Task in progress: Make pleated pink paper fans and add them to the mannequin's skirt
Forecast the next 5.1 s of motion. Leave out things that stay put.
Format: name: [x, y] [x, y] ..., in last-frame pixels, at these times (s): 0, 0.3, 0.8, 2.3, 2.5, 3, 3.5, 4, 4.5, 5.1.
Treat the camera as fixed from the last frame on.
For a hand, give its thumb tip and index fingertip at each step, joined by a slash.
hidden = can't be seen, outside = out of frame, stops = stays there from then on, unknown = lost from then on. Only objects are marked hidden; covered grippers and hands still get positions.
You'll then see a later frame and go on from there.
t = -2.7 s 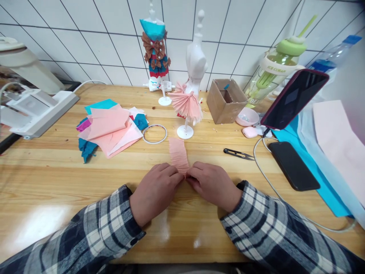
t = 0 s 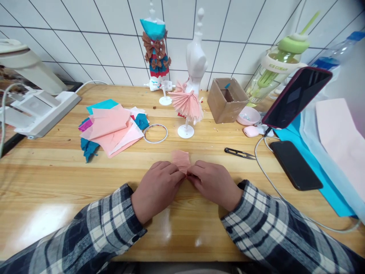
pleated pink paper strip: [182, 161] [182, 162] [182, 164] [183, 166] [184, 168] [186, 172] stops
right hand: [190, 175]/[191, 177] [190, 176]/[191, 177] [190, 175]/[190, 177] [189, 175]/[190, 177] [190, 175]/[191, 177] [190, 175]/[190, 177] [190, 174]/[190, 175] [190, 176]/[190, 177] [193, 178]/[192, 179] [188, 176]/[184, 175]

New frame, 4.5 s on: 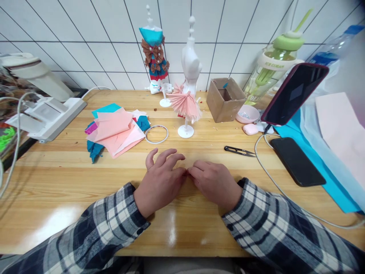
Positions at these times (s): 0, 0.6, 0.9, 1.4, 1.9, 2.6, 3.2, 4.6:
pleated pink paper strip: [187, 172] [185, 171] [186, 172] [187, 173] [183, 172] [190, 181] [179, 180] [180, 161]
left hand: [182, 173]/[185, 175] [181, 171]/[186, 172] [182, 172]/[185, 174] [182, 173]/[186, 174] [182, 171]/[185, 174] [189, 179]/[191, 180] [186, 179]/[189, 181] [182, 166]/[183, 167]
right hand: [193, 175]/[192, 177] [188, 173]/[184, 173] [190, 173]/[185, 174] [190, 174]/[186, 175] [214, 144]/[211, 143] [199, 161]/[199, 162] [195, 164]/[190, 156] [193, 167]/[193, 170]

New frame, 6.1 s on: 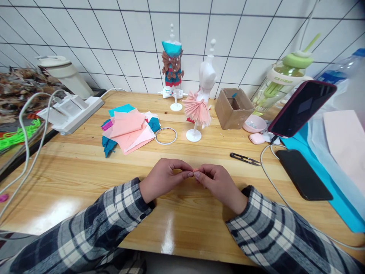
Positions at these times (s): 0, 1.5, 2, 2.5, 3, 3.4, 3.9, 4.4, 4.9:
pleated pink paper strip: [194, 171] [193, 179] [193, 174] [193, 179] [194, 184] [195, 178] [194, 178] [191, 172] [194, 173]
left hand: [193, 173]/[194, 173] [190, 183]/[191, 186] [196, 173]/[194, 178] [197, 175]/[195, 183] [197, 177]/[195, 190] [196, 180]/[194, 186] [195, 176]/[198, 179] [195, 173]/[191, 174] [194, 167]/[189, 166]
right hand: [194, 174]/[193, 180] [199, 181]/[199, 184] [199, 183]/[192, 179] [196, 174]/[198, 176] [197, 180]/[197, 177] [196, 180]/[200, 172] [198, 175]/[199, 173] [194, 176]/[192, 171] [196, 176]/[195, 163]

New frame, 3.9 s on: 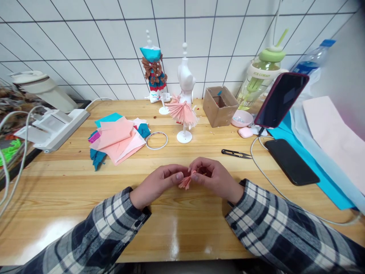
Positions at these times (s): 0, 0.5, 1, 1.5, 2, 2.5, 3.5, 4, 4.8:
pleated pink paper strip: [186, 180] [184, 174] [186, 175] [188, 177] [188, 173] [187, 168] [184, 172] [186, 172] [187, 178]
left hand: [187, 178]/[191, 180] [187, 175]/[184, 176] [185, 170]/[181, 169] [189, 182]/[188, 163] [184, 170]/[181, 163] [182, 166]/[174, 161] [184, 173]/[179, 162] stops
right hand: [190, 177]/[191, 175] [186, 179]/[185, 173] [188, 178]/[187, 164] [191, 176]/[186, 166] [190, 171]/[186, 161] [192, 168]/[189, 159] [189, 173]/[186, 160] [194, 169]/[190, 155] [192, 172]/[190, 157]

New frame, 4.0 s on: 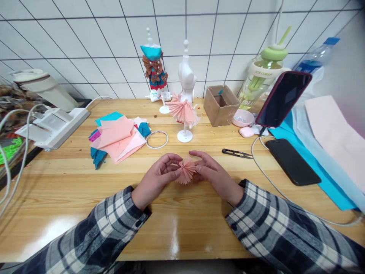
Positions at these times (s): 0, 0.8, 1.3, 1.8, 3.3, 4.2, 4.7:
pleated pink paper strip: [186, 171] [187, 177] [188, 176] [206, 105] [195, 108] [197, 110] [197, 112]
white mannequin with pink skirt: [186, 97] [186, 97] [186, 97] hidden [198, 98] [200, 96] [202, 91]
right hand: [194, 168]/[190, 154] [193, 171]/[190, 156] [189, 172]/[188, 171] [217, 96]/[218, 99] [203, 103]/[204, 105] [204, 98]/[206, 107] [203, 99]/[203, 89]

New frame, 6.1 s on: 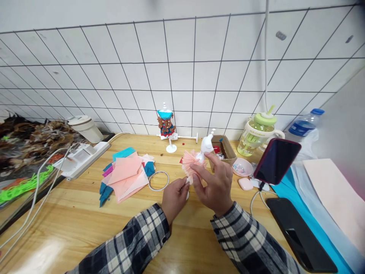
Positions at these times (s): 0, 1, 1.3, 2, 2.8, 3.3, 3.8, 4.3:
pleated pink paper strip: [196, 169] [178, 173] [174, 174] [178, 167] [188, 168] [191, 171] [198, 166] [203, 172]
white mannequin with pink skirt: [201, 158] [184, 164] [180, 165] [187, 158] [200, 156] [201, 161] [210, 164] [213, 164]
right hand: [196, 176]/[192, 164] [193, 198]/[190, 181] [219, 174]/[232, 150] [196, 173]/[198, 174] [188, 181]/[187, 164] [196, 177]/[192, 163] [193, 175]/[197, 176] [214, 171]/[210, 161]

